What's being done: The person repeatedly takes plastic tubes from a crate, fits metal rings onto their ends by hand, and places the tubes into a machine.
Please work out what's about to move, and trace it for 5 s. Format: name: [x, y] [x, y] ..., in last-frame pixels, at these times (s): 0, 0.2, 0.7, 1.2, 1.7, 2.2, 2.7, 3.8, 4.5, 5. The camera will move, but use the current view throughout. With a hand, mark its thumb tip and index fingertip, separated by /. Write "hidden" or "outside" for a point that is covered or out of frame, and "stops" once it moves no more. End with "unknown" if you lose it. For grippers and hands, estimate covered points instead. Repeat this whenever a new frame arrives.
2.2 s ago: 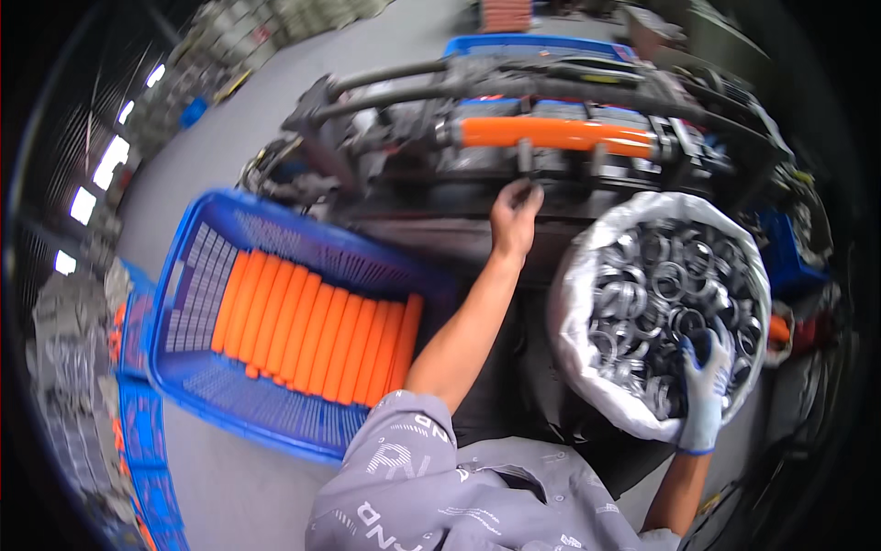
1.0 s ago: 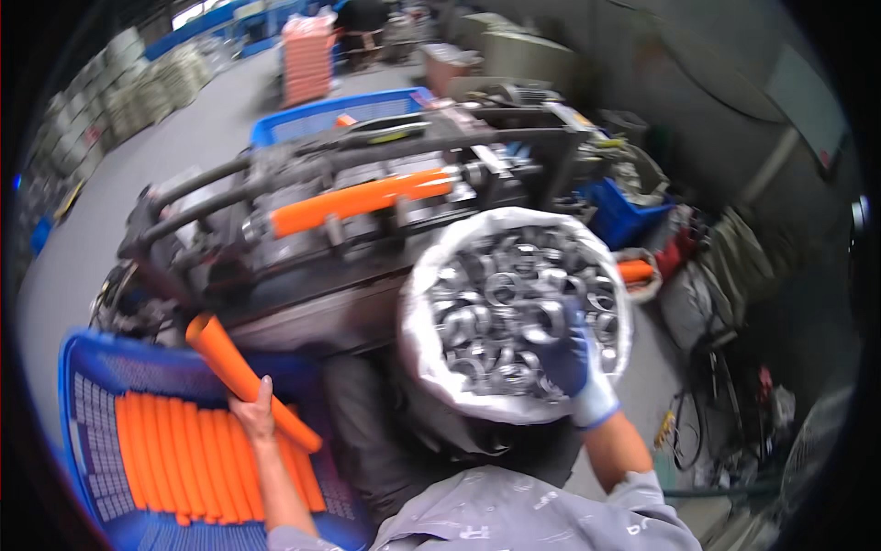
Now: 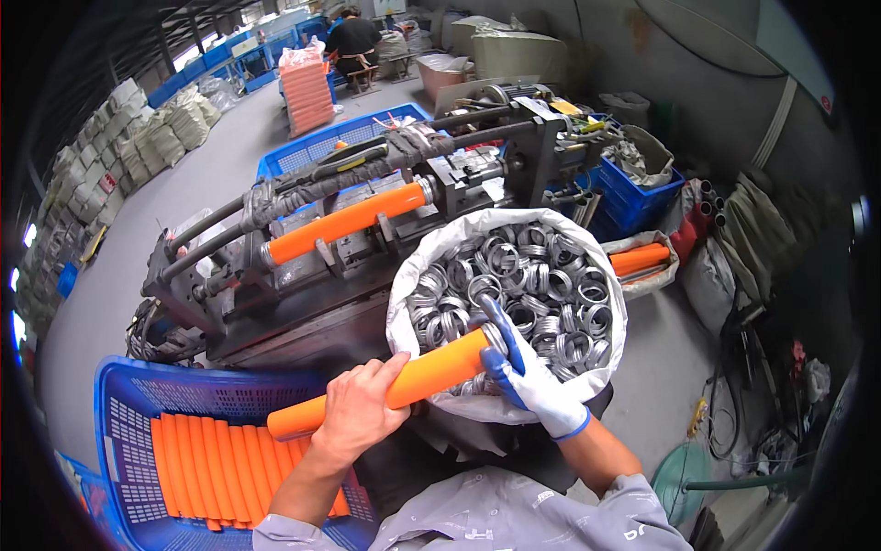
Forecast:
orange plastic tube: [383, 388] [373, 382] [355, 371] [374, 373] [381, 373] [371, 361] [357, 259] [354, 222] stops
threaded metal ring: [494, 340] [448, 334] [230, 372] [244, 393] [243, 392] [246, 381] [256, 302] [265, 257] stops
threaded metal ring: hidden hidden [527, 319] [505, 342] [514, 347] [500, 333] [454, 224] [438, 193] [429, 191] [429, 191]
left hand: [402, 398]/[403, 355] [383, 405]/[372, 358] [292, 376]/[316, 355] [327, 380]/[345, 364] [331, 382]/[348, 365] [322, 368]/[339, 351] [326, 266]/[335, 255] [344, 215]/[346, 220] [288, 416]/[291, 420] [347, 468]/[333, 480]
right hand: [488, 359]/[489, 304] [535, 310]/[547, 270] [546, 322]/[538, 315] [504, 363]/[498, 322] [514, 364]/[506, 313] [528, 330]/[514, 293] [524, 329]/[530, 304] [527, 334]/[533, 306] [536, 348]/[530, 323] [567, 333]/[554, 306]

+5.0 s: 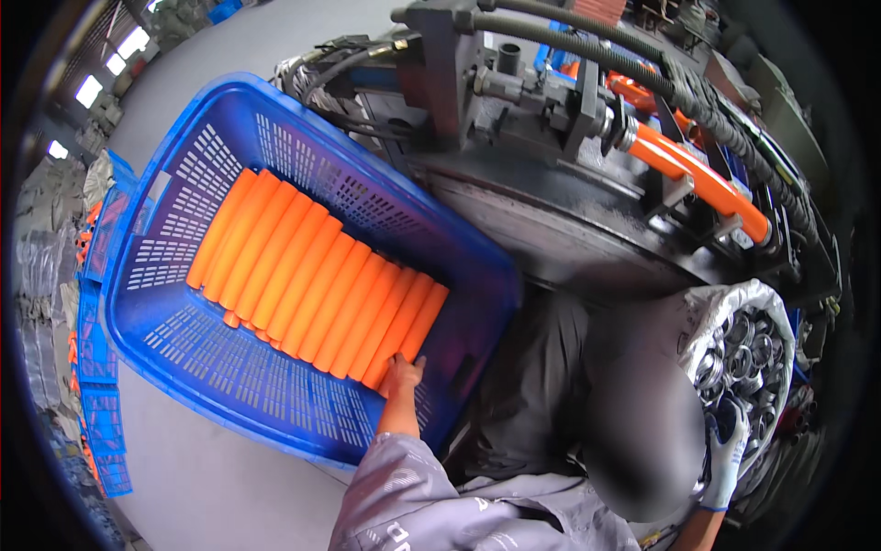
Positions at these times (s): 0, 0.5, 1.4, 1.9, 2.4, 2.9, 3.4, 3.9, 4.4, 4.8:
orange plastic tube: [416, 335] [416, 335] [415, 339] [605, 354] [760, 478] [750, 468] [770, 426] [713, 424] [731, 427] [729, 429]
threaded metal ring: hidden hidden hidden [718, 407] [747, 422] [736, 440] [747, 314] [595, 259] [593, 324] [577, 333]
threaded metal ring: hidden hidden hidden hidden hidden hidden hidden [746, 455] [732, 445] [736, 430]
left hand: [412, 358]/[385, 355] [405, 362]/[376, 362] [409, 362]/[387, 354] [515, 345]/[518, 297] [667, 433]/[705, 396] [662, 429]/[700, 392] [671, 410]/[696, 350] [616, 331]/[639, 322] [640, 356]/[656, 342] [634, 360]/[644, 343]
right hand: [714, 424]/[729, 399] [705, 425]/[714, 418] [702, 421]/[729, 391] [731, 409]/[730, 381] [751, 434]/[749, 422] [727, 450]/[753, 400] [728, 445]/[763, 415] [728, 467]/[743, 453] [716, 470]/[757, 403] [734, 458]/[742, 399]

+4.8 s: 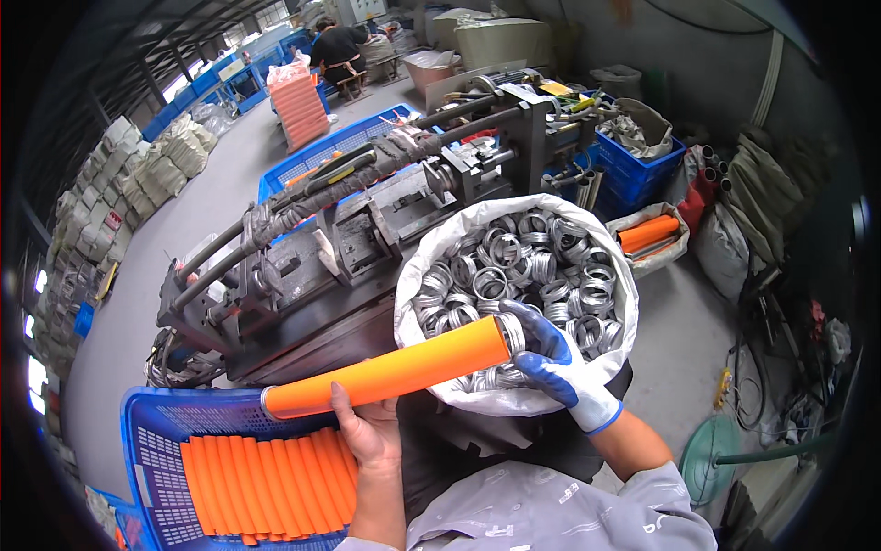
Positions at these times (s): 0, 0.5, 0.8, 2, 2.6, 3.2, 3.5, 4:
threaded metal ring: [267, 402] [278, 417] [282, 410] [291, 409] [278, 414] [269, 413] [277, 405] [257, 399]
threaded metal ring: [511, 335] [504, 336] [507, 338] [560, 348] [500, 343] [477, 341] [482, 342] [493, 336]
right hand: [521, 356]/[506, 305] [504, 370]/[505, 301] [518, 361]/[505, 305] [563, 321]/[513, 332] [510, 367]/[505, 330] [489, 375]/[487, 306] [487, 384]/[489, 294] [498, 377]/[498, 287]

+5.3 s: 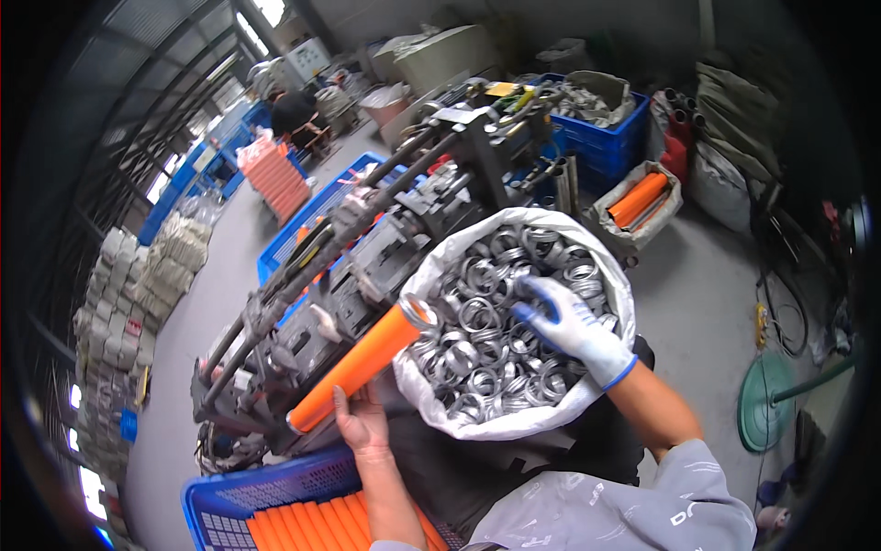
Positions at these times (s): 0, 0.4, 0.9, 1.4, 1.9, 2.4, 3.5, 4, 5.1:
orange plastic tube: [355, 368] [325, 291] [368, 337] [360, 398] [372, 403] [375, 411] [345, 337] [343, 291] [336, 292]
threaded metal ring: [295, 423] [262, 356] [280, 367] [287, 436] [289, 439] [270, 447] [271, 398] [283, 350] [283, 349]
threaded metal ring: [418, 313] [387, 227] [453, 297] [525, 325] [510, 337] [480, 358] [419, 276] [400, 236] [390, 241]
left hand: [330, 388]/[342, 371] [309, 295]/[317, 288] [326, 353]/[341, 336] [321, 421]/[333, 401] [332, 427]/[344, 404] [352, 431]/[357, 410] [331, 353]/[339, 338] [331, 287]/[340, 288] [359, 339]/[366, 340]
right hand: [516, 313]/[522, 280] [503, 329]/[508, 299] [499, 367]/[499, 274] [564, 300]/[506, 312] [539, 324]/[502, 317] [494, 368]/[481, 329] [533, 305]/[529, 281] [528, 316]/[522, 295] [531, 310]/[524, 296]

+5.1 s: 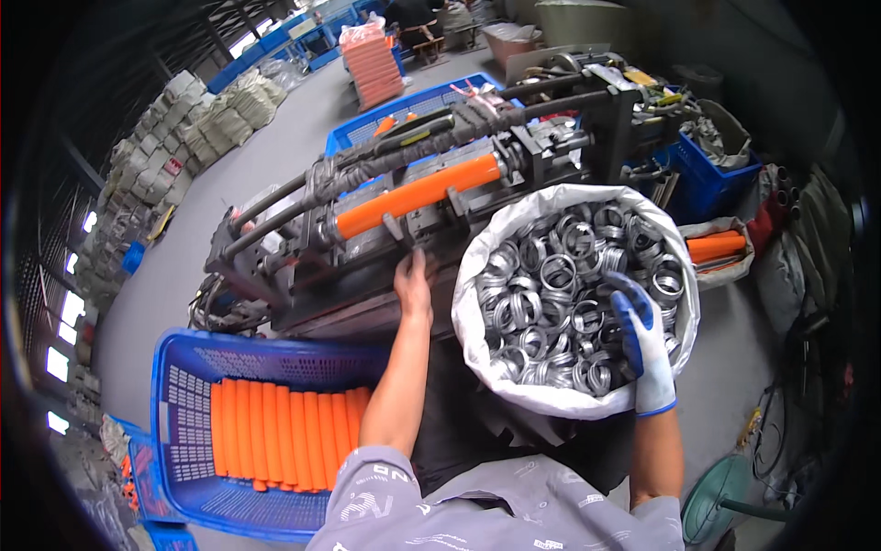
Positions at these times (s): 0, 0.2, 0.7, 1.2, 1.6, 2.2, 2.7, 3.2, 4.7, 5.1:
orange plastic tube: [417, 194] [417, 194] [417, 194] [417, 194] [417, 194] [417, 194] [417, 194] [417, 194] [383, 348] [385, 347]
threaded metal ring: [335, 229] [335, 229] [335, 229] [335, 229] [335, 229] [335, 229] [335, 229] [335, 229] [460, 401] [447, 407]
threaded metal ring: [500, 165] [500, 165] [500, 165] [500, 165] [500, 165] [500, 165] [500, 165] [500, 165] [320, 298] [336, 295]
left hand: [417, 249]/[421, 252] [445, 347]/[423, 333] [432, 349]/[419, 340] [426, 356]/[417, 347] [425, 355]/[417, 348] [425, 355]/[416, 349] [424, 355]/[416, 348] [426, 332]/[404, 313] [427, 363]/[403, 344] [429, 360]/[398, 344]

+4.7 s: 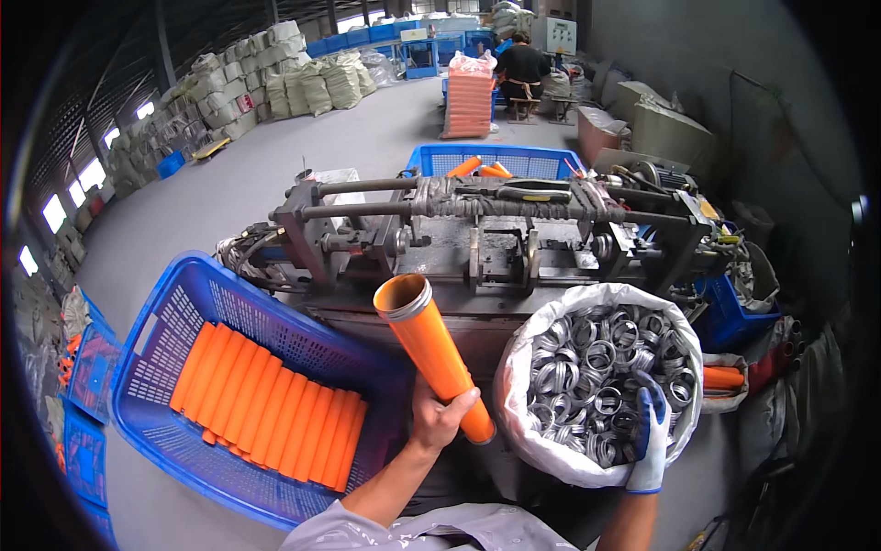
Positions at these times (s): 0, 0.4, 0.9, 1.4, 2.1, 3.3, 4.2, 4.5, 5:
orange plastic tube: [440, 365] [444, 365] [440, 362] [447, 370] [422, 335] [402, 335] [469, 415] [478, 416] [478, 425]
threaded metal ring: [485, 437] [470, 438] [475, 452] [365, 396] [307, 332] [274, 355] hidden hidden hidden
threaded metal ring: [403, 298] [422, 301] [413, 282] [513, 343] [522, 333] [514, 316] [435, 330] [443, 350] [441, 362]
left hand: [474, 393]/[459, 369] [478, 391]/[454, 367] [476, 390]/[446, 361] [443, 390]/[427, 354] [366, 335]/[388, 324] [358, 343]/[370, 320] [456, 378]/[414, 322] [451, 374]/[431, 328] [451, 393]/[413, 334]
right hand: [642, 391]/[639, 375] [640, 392]/[638, 376] [637, 392]/[636, 376] [637, 389]/[636, 372] [640, 390]/[637, 375] [636, 393]/[636, 375] [484, 499]/[506, 457] [492, 492]/[519, 457] [489, 493]/[515, 459]

